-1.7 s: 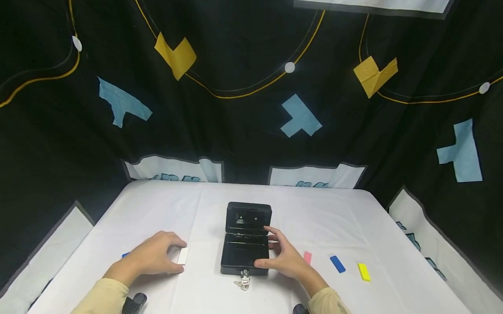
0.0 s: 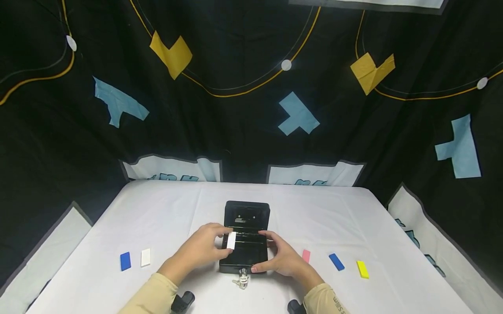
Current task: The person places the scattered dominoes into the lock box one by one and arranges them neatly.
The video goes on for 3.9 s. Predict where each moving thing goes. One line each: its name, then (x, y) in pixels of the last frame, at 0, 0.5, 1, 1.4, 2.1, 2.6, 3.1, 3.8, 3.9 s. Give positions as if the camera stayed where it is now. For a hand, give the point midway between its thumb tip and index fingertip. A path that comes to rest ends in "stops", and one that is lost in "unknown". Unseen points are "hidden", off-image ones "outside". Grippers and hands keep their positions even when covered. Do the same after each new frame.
white domino: (231, 241) (250, 248) (260, 252) stops
left hand: (226, 239) (245, 247) (253, 252) (256, 253) (257, 253) (253, 250) (233, 246) (188, 254) (183, 255)

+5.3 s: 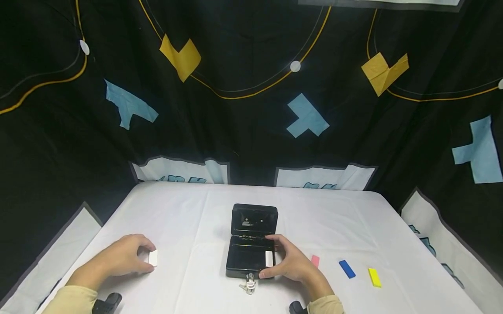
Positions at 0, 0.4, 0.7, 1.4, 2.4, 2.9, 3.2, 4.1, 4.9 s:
white domino: (153, 258) (170, 251) (194, 245) (248, 253) (262, 258) stops
left hand: (151, 258) (167, 252) (191, 245) (243, 251) (256, 258) (257, 259) (256, 256) (173, 246) (131, 260)

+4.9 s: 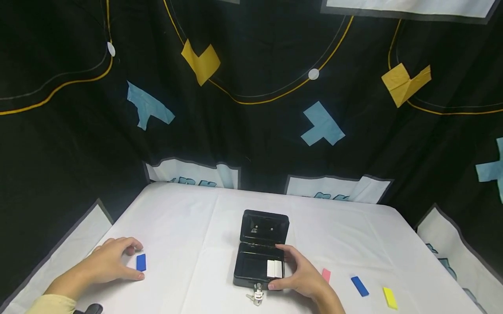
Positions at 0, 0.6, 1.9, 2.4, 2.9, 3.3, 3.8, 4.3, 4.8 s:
blue domino: (141, 263) (152, 258) (264, 265) stops
left hand: (140, 259) (151, 258) (259, 262) (259, 266) (260, 266) (247, 239) (245, 247) (246, 254) (246, 254)
right hand: (267, 262) (267, 262) (267, 260) (267, 260) (267, 260) (267, 261) (267, 261) (272, 256) (306, 258)

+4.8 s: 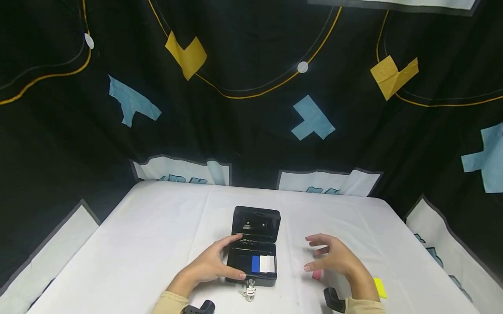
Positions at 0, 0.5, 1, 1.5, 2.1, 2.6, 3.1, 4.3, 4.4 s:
pink domino: (317, 275) (317, 275) (315, 266) (302, 258) (269, 253) (243, 256) (236, 258) (233, 261) (233, 261)
right hand: (299, 253) (307, 269) (305, 267) (294, 259) (261, 255) (237, 257) (229, 260) (234, 255) (238, 252)

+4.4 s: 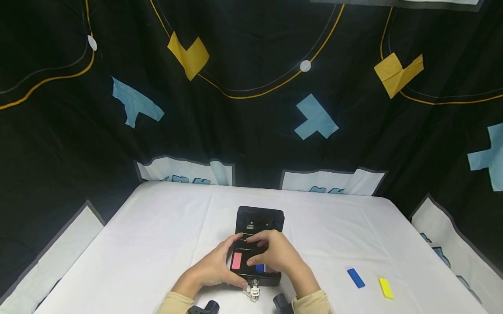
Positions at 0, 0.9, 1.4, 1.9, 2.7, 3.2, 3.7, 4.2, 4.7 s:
blue domino: (356, 277) (356, 277) (356, 277) (356, 277) (352, 274) (333, 264) (296, 260) (265, 254) (248, 259)
right hand: (242, 252) (296, 255) (332, 261) (344, 270) (341, 272) (322, 263) (287, 259) (256, 253) (241, 260)

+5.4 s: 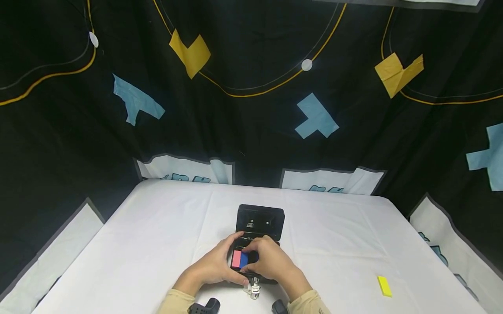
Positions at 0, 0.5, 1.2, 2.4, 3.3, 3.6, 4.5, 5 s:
yellow domino: (384, 286) (384, 286) (384, 286) (384, 286) (384, 286) (384, 285) (368, 275) (343, 266)
right hand: (237, 261) (238, 259) (258, 249) (321, 256) (367, 277) (369, 283) (353, 273) (329, 265)

